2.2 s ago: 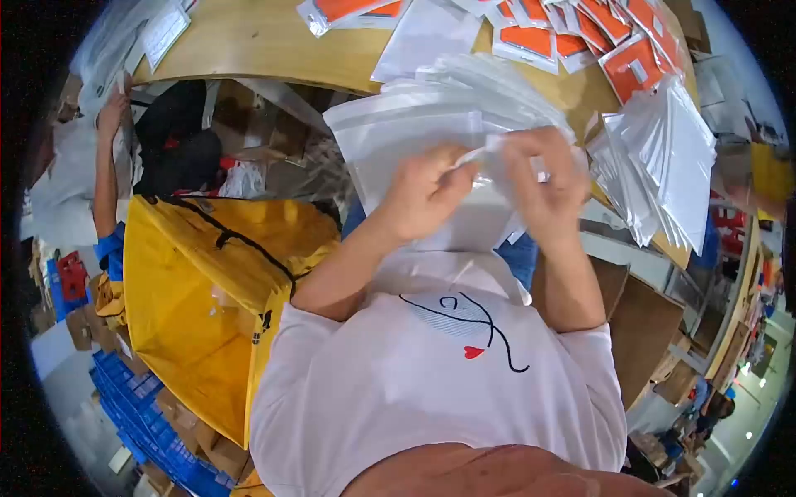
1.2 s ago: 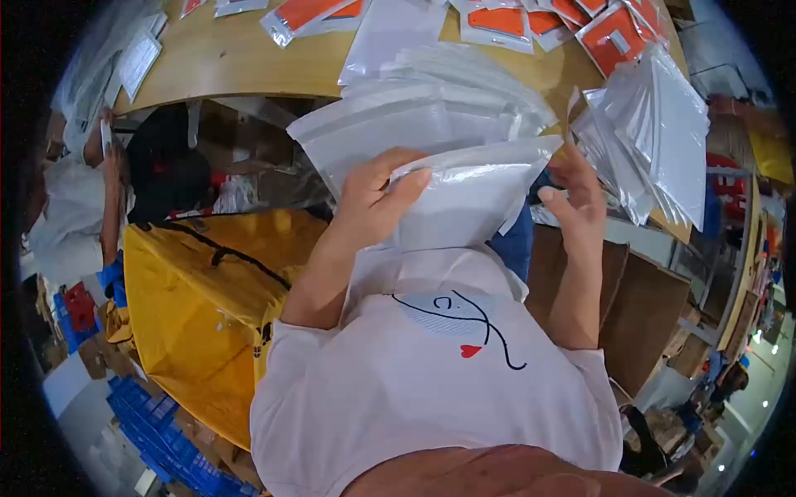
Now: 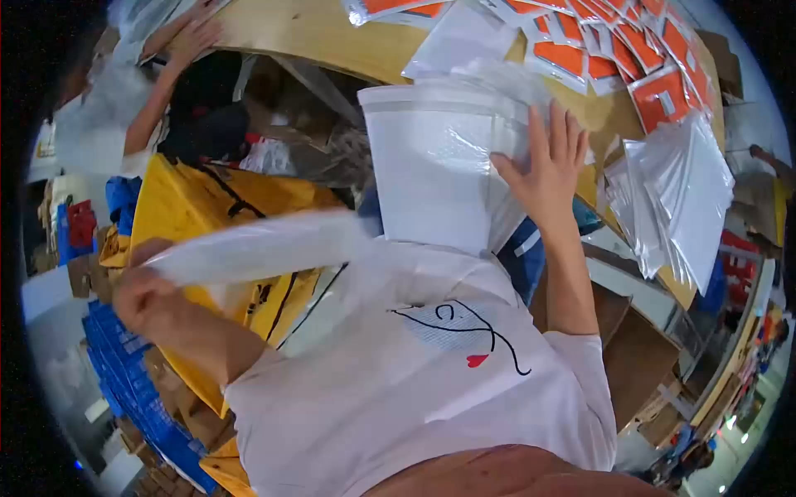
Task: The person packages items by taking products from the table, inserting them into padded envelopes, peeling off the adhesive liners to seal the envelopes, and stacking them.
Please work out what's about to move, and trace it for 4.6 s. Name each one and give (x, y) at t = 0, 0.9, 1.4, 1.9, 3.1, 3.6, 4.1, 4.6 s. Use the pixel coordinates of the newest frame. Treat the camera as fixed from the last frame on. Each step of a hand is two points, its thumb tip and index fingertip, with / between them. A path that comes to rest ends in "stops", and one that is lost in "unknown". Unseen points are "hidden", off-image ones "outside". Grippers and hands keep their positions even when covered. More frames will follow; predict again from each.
stack of white padded envelopes: (448, 155) (506, 155) (491, 148) (494, 135) (505, 122) stops
white padded envelope: (433, 171) (489, 199) (481, 186) (484, 169) (467, 213) (486, 206) (510, 247) (520, 219)
flat plastic-wrapped packet with white back: hidden hidden hidden outside (493, 173) (577, 201) hidden hidden
left hand: (167, 286)/(163, 280) (467, 196)/(444, 138) (449, 189)/(447, 153) (486, 144)/(491, 124) (427, 158)/(445, 161) (454, 158)/(464, 155) (496, 177)/(503, 159) (476, 146)/(470, 136)
right hand: (498, 151)/(527, 106) (526, 203)/(532, 174) (602, 102)/(610, 94) outside (557, 209)/(550, 171) (613, 207)/(615, 181) (530, 220)/(531, 217) (533, 241)/(546, 233)

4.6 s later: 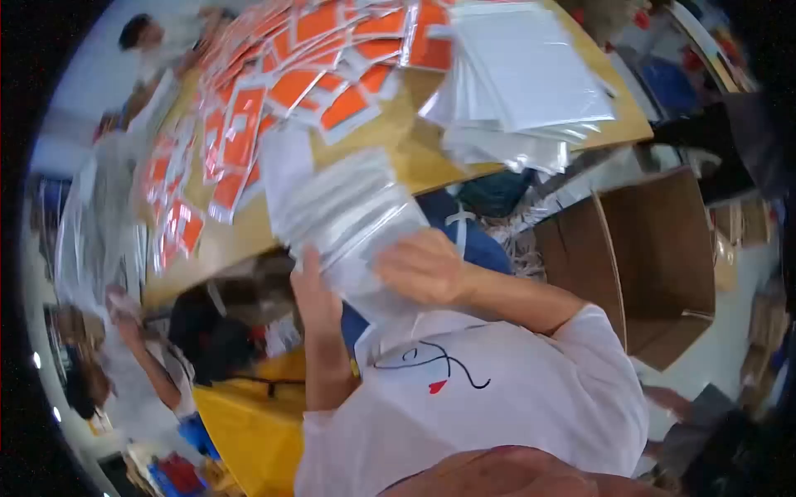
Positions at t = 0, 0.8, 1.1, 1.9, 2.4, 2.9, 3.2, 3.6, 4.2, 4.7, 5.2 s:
white padded envelope: (379, 267) (358, 271) (354, 280) (355, 286) (362, 275) (375, 278) (377, 276) (302, 324) (238, 455) hidden hidden
flat plastic-wrapped packet with white back: hidden hidden hidden hidden hidden hidden hidden hidden (287, 93) (268, 85) (322, 186)
white padded envelope: hidden hidden hidden hidden hidden hidden hidden (275, 286) (275, 286) (287, 289) (292, 307)
left hand: (314, 254)/(318, 244) (317, 255)/(333, 242) (338, 266)/(339, 249) (354, 262)/(349, 249) (338, 268)/(338, 256) (334, 292)/(343, 275) (340, 278)/(341, 257) (258, 353)/(246, 323) (253, 411)/(239, 402) (320, 242)/(312, 228) (339, 271)/(335, 263)
right hand: (393, 275)/(385, 266) (367, 279)/(349, 259) (360, 268)/(344, 252) (338, 262)/(326, 261) (441, 236)/(442, 196) (425, 225)/(411, 220) (421, 221)/(411, 223) (336, 134)/(333, 123) (290, 103)/(287, 93) (290, 6)/outside (307, 108)/(306, 79)

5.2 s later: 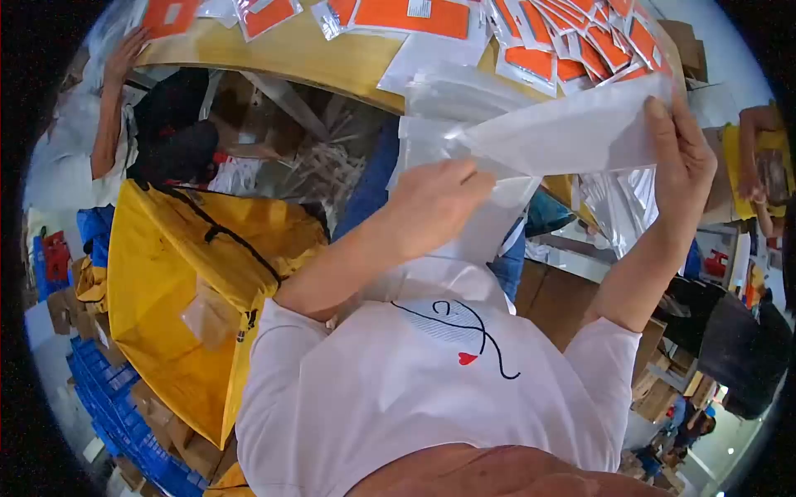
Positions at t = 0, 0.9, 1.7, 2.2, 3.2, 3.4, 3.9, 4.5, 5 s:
white padded envelope: (470, 209) (429, 203) (452, 205) (467, 200) (494, 204) (496, 195) (497, 215) (526, 227) (130, 324)
left hand: (466, 194)/(470, 183) (412, 150)/(437, 164) (447, 176)/(444, 177) (445, 177)/(450, 158) (447, 185)/(453, 170) (439, 181)/(445, 169) (428, 200)/(441, 192) (426, 225)/(443, 204) (92, 372)/(80, 369)
right hand: (656, 113)/(664, 94) (474, 205)/(476, 176) (475, 193)/(468, 177) (566, 194)/(570, 184) (545, 210)/(557, 193) (559, 227)/(572, 209) (543, 221)/(540, 201) (595, 131)/(585, 125) (530, 38)/(532, 34)

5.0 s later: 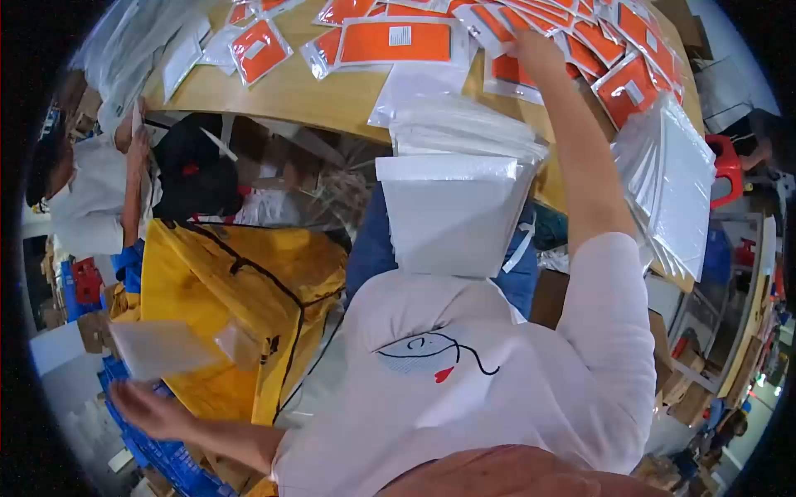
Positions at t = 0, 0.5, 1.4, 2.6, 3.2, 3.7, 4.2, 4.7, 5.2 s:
flat plastic-wrapped packet with white back: hidden hidden (553, 11) (522, 242) (541, 209) (520, 132) (517, 198) (477, 271) hidden
white padded envelope: (448, 217) (444, 219) (468, 222) (439, 200) (432, 238) (451, 239) (451, 257) (467, 293) (466, 275)
left hand: (127, 385)/(116, 383) (392, 175)/(394, 149) (421, 223)/(426, 206) (447, 234)/(451, 232) (434, 189)/(434, 171) (436, 209)/(444, 193) (398, 205)/(408, 202) (418, 208)/(429, 190) (420, 209)/(441, 188)
right hand: (513, 47)/(516, 42) outside (568, 29)/(572, 29) (583, 220)/(586, 191) (626, 187)/(637, 160) (617, 106)/(630, 81) (565, 193)/(574, 164) (500, 286)/(503, 276) (477, 253)/(484, 250)

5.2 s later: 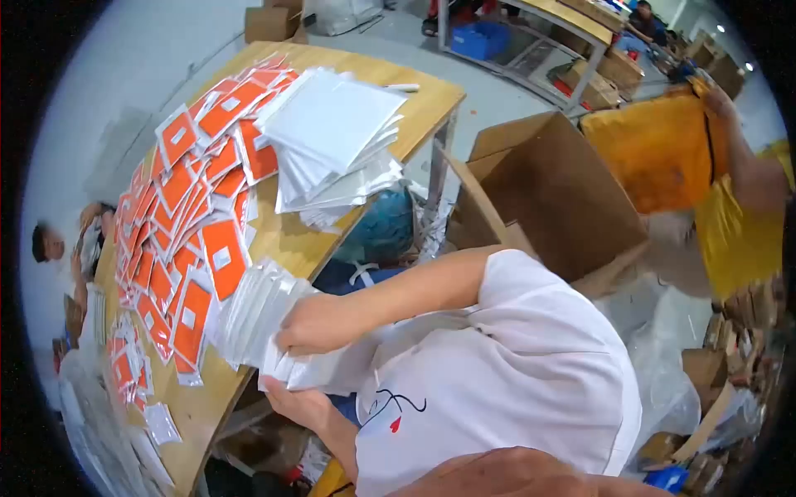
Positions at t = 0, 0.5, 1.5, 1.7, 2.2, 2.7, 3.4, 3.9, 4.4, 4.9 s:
white padded envelope: (321, 363) (320, 357) (319, 340) (312, 340) (308, 346) (309, 349) (276, 413) hidden hidden hidden
orange packet in clear plastic: (223, 258) (223, 258) (223, 258) (223, 258) (223, 258) (223, 258) (223, 258) (219, 253) (221, 254) (235, 236)
white adhesive liner strip: hidden hidden (266, 355) (312, 270) hidden hidden hidden hidden hidden hidden
left hand: (263, 377)/(264, 354) (259, 372)/(263, 353) (286, 352)/(283, 351) (279, 354)/(274, 351) (292, 365)/(283, 355) (302, 390)/(294, 372) (255, 471)/(243, 461) outside (283, 345)/(271, 337) (280, 340)/(267, 331)
right hand: (301, 352)/(301, 346) (309, 370)/(303, 352) (274, 351)/(272, 348) (325, 258)/(321, 256) (322, 284)/(308, 275) (324, 285)/(315, 294) (250, 280)/(251, 288) (233, 288)/(207, 273) (238, 289)/(214, 289) (231, 291)/(221, 281)

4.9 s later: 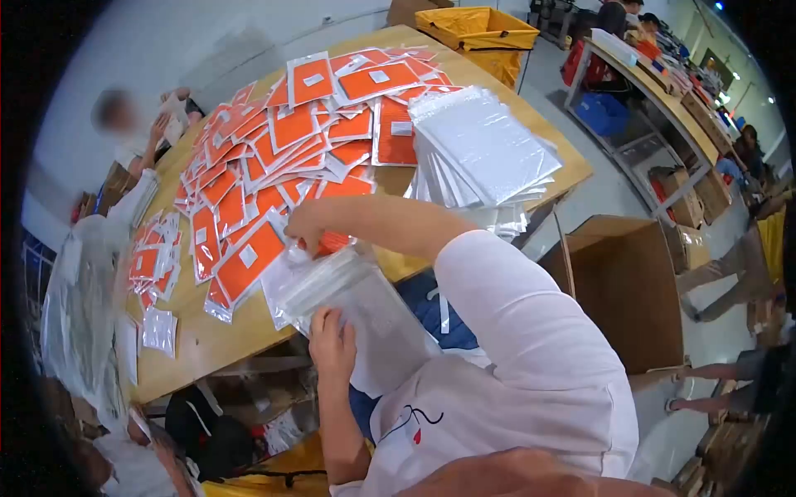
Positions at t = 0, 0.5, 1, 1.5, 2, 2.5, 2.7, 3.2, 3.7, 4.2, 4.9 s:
orange packet in clear plastic: (338, 205) (248, 223) (385, 325) (397, 239) (367, 268) (373, 260) (364, 276) (352, 328) hidden hidden hidden
white padded envelope: (376, 333) (376, 333) (379, 337) (382, 342) (380, 362) (378, 357) (383, 353) (377, 352) (385, 349) (386, 344) (391, 351)
white adhesive liner strip: hidden hidden hidden hidden hidden hidden hidden hidden (364, 342) (399, 265) hidden
left hand: (349, 327)/(340, 313) (309, 335)/(276, 319) (355, 347)/(353, 338) (340, 324)/(337, 317) (351, 361)/(341, 353) (317, 355)/(333, 359) (303, 351)/(320, 353) (311, 343)/(329, 352) (342, 348)/(349, 350) (341, 355)/(340, 349) (344, 378)/(342, 361)
right hand: (311, 255)/(304, 239) (260, 192)/(271, 174) (394, 280)/(382, 270) (439, 193)/(430, 175) (375, 223)/(363, 210) (357, 224)/(345, 211) (357, 249)/(346, 232) (362, 320)/(349, 308) (382, 355)/(369, 342) (413, 255)/(408, 254) (412, 314)/(395, 313)

